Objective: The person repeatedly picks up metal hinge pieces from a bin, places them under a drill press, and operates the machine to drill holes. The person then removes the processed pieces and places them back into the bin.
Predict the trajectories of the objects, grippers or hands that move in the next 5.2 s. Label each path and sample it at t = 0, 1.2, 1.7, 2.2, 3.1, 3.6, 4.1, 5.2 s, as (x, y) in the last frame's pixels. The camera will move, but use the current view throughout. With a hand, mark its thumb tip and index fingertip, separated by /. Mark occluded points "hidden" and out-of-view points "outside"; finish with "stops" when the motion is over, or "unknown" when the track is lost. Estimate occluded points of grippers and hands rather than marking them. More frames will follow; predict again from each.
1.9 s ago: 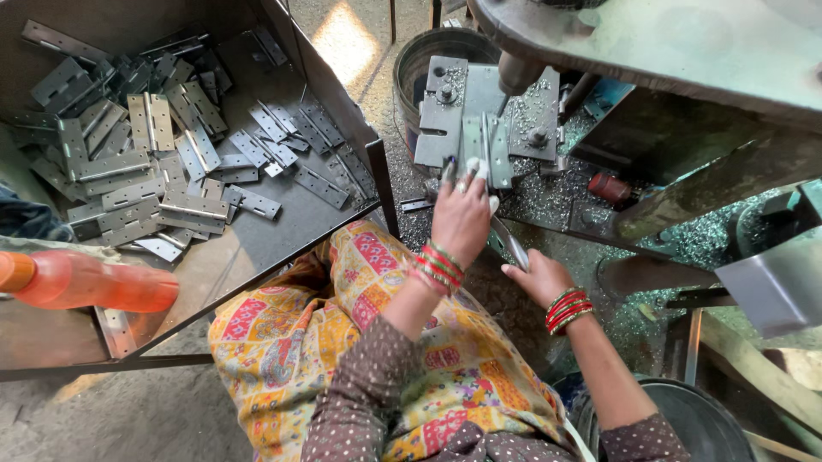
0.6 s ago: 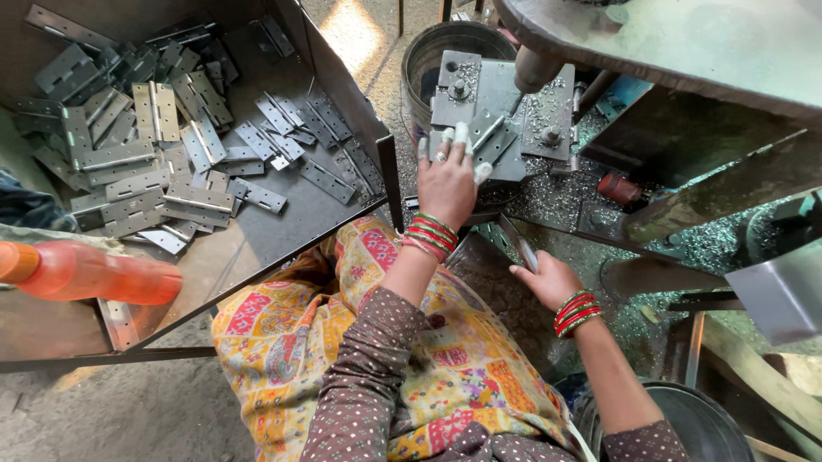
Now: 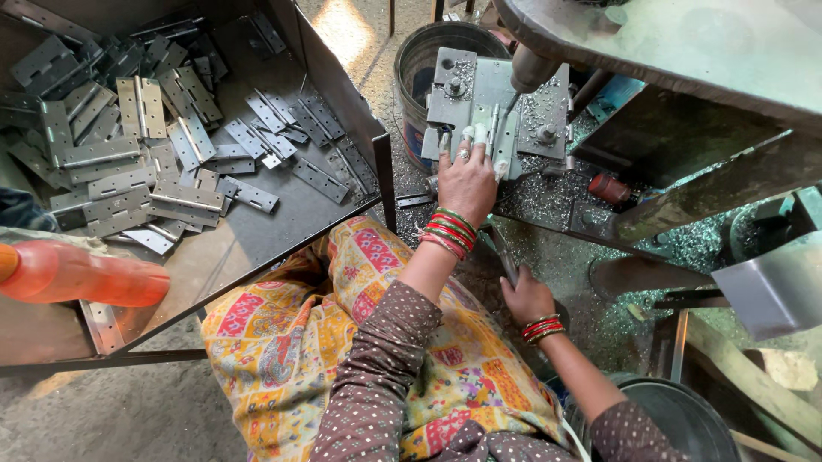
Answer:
steel butt hinge: (496, 141) (496, 122) (496, 102) (502, 90) (499, 75) stops
steel butt hinge: (320, 180) (320, 180) (320, 180) (320, 180) (312, 165) (310, 172) (306, 166) (496, 153)
drill press steel lever handle: (506, 261) (518, 243) (505, 261) (509, 266) (525, 248) (527, 248) (523, 247) (521, 245)
left hand: (488, 166)/(481, 152) (501, 177)/(488, 151) (487, 148)/(485, 145) (491, 134)/(488, 125) (325, 182)/(308, 173) (309, 183)/(296, 162) (305, 185)/(306, 182) (498, 195)/(487, 177)

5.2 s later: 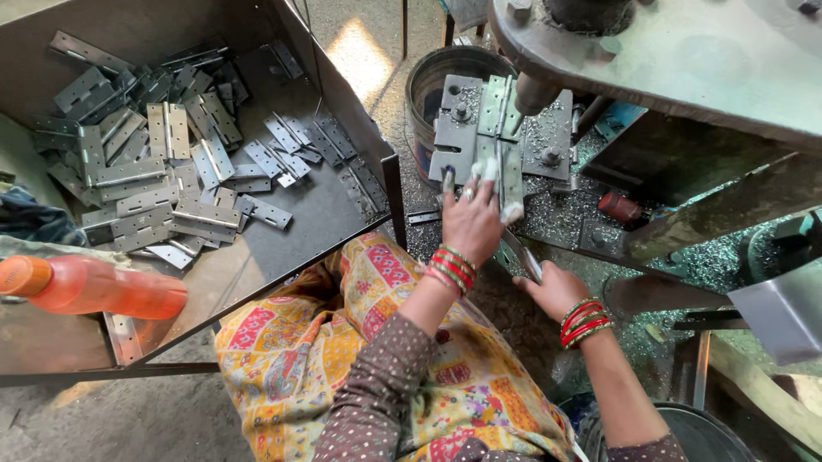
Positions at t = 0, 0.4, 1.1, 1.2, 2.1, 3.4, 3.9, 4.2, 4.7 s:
steel butt hinge: (498, 171) (497, 153) (497, 156) (494, 152) (494, 124) (497, 177) (492, 164) (475, 155) (495, 164)
drill press steel lever handle: (527, 259) (518, 275) (521, 268) stops
left hand: (501, 210)/(491, 193) (496, 187)/(487, 173) (488, 187)/(483, 172) (490, 184)/(485, 168) (489, 176)/(486, 163) (495, 215)/(494, 193) (515, 175)/(507, 176) (467, 174)/(450, 154) (492, 195)/(486, 178)
right hand: (514, 279)/(542, 280) (507, 296)/(527, 296) (514, 289)/(536, 292) (519, 287)/(541, 287) (516, 290)/(542, 290) (514, 285)/(539, 282) (514, 285)/(539, 284) stops

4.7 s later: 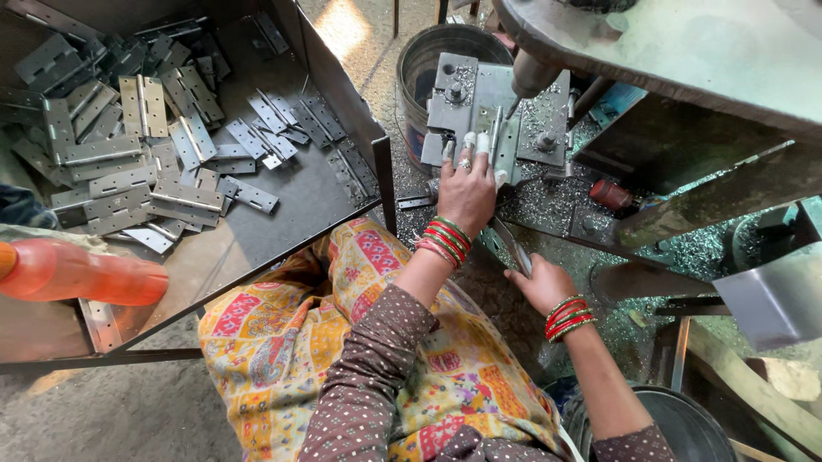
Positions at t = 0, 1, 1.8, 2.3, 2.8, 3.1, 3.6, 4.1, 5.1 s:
steel butt hinge: (496, 144) (492, 113) (488, 94) (491, 93) (491, 81) stops
steel butt hinge: (249, 195) (249, 195) (249, 195) (249, 195) (249, 195) (249, 195) (246, 189) (255, 209) (301, 218)
drill press steel lever handle: (515, 250) (514, 241) (504, 249) (499, 254) (506, 264) (501, 258) (492, 257) (483, 269) (491, 264)
left hand: (492, 176)/(485, 159) (490, 155)/(487, 148) (486, 149)/(485, 143) (483, 150)/(480, 147) (487, 145)/(487, 140) (353, 154)/(339, 141) (265, 200)/(261, 199) (269, 220)/(254, 211) (300, 231)/(299, 226)
right hand: (509, 273)/(533, 274) (512, 270)/(537, 267) (499, 272)/(516, 273) (497, 278)/(512, 276) (503, 283)/(519, 280) (516, 272)/(539, 280) (524, 276)/(542, 284) (514, 279)/(534, 288) (510, 270)/(534, 277)

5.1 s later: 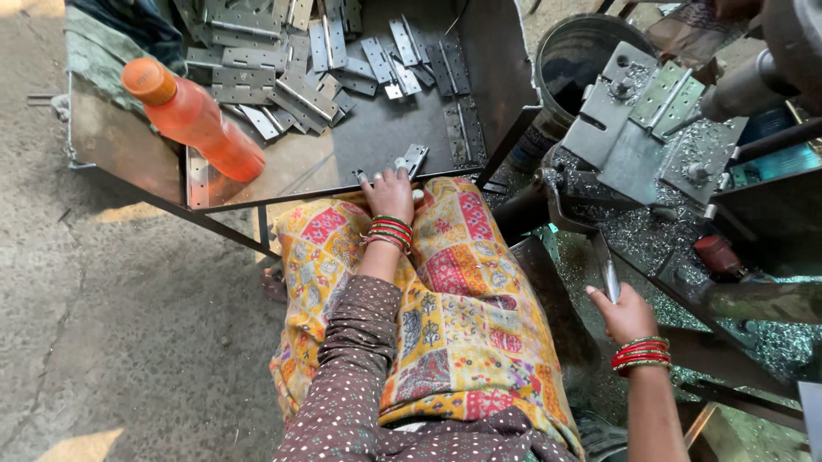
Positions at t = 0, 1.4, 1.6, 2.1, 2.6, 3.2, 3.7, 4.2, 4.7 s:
steel butt hinge: (407, 164) (635, 276) (634, 278) (629, 222) (652, 186) (645, 161) (647, 162) (654, 133) (669, 121)
drill press steel lever handle: (608, 273) (685, 305) (685, 305) (685, 305) (677, 275) (641, 267) (623, 270) (626, 268) (633, 267)
left hand: (401, 176)/(400, 171) (601, 306)/(604, 272) (594, 292)/(603, 272) (591, 229)/(594, 221) (622, 245)/(612, 203) (622, 190)/(619, 175) (622, 192)/(618, 175) (632, 166)/(626, 154) (635, 164)/(632, 155)
right hand: (589, 289)/(608, 305) (643, 280)/(638, 257) (650, 284)/(641, 267) (624, 281)/(625, 260) (594, 291)/(621, 275) (580, 298)/(610, 294) (576, 301)/(600, 305) (575, 292)/(597, 300) (579, 293)/(601, 300)

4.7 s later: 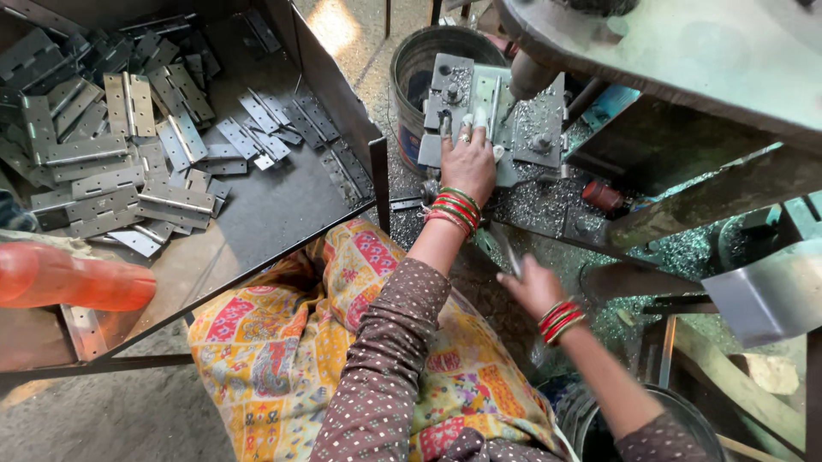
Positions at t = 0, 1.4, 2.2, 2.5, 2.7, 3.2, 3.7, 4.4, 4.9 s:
steel butt hinge: (493, 105) (495, 182) (494, 153) (492, 150) (492, 148) (491, 144) (487, 124) (490, 102) (485, 97)
drill press steel lever handle: (507, 253) (522, 259) (516, 257) (508, 268) (508, 267) (502, 267) (500, 263) (508, 252) (476, 283)
left hand: (487, 151)/(483, 142) (502, 189)/(498, 182) (489, 189)/(482, 174) (486, 178)/(479, 168) (488, 178)/(480, 166) (487, 182)/(478, 175) (485, 168)/(475, 157) (481, 158)/(480, 150) (445, 180)/(438, 171)

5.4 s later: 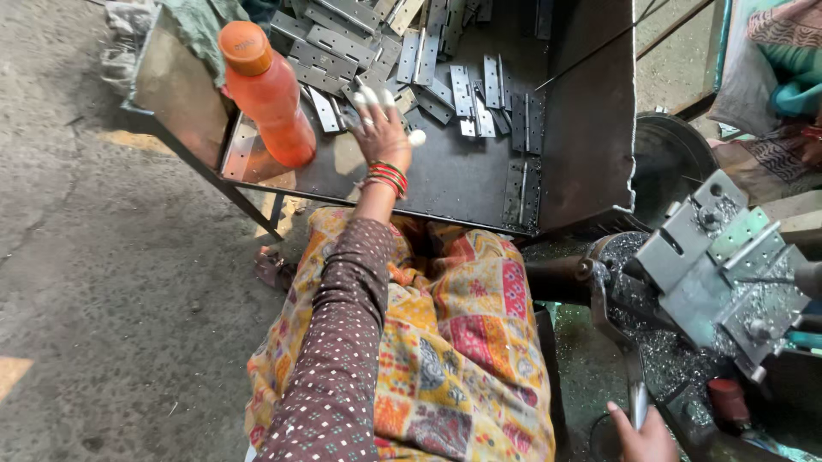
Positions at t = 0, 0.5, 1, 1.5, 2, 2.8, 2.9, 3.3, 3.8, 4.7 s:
steel butt hinge: (371, 103) (397, 103) (401, 111) (422, 109) (574, 190) (661, 270) (668, 269) (668, 267) (672, 254) (697, 238)
drill press steel lever handle: (637, 395) (640, 398) (634, 399) (626, 393) (614, 367) (603, 367) (591, 370) (597, 359) (605, 358) (599, 363)
left hand: (417, 137)/(385, 95) (433, 135)/(418, 97) (415, 139)/(392, 106) (434, 127)/(404, 101) (596, 220)/(606, 164) (683, 315)/(668, 292) (686, 313)/(667, 291) (675, 312)/(669, 291) (675, 288)/(674, 272) (682, 275)/(679, 269)
right hand: (607, 403)/(629, 415) (611, 403)/(619, 409) (609, 407)/(616, 417) (601, 401)/(611, 414) (596, 374)/(614, 390) (583, 382)/(601, 396) (576, 381)/(589, 391) (574, 381)/(592, 395) (583, 376)/(599, 390) (580, 376)/(601, 389)

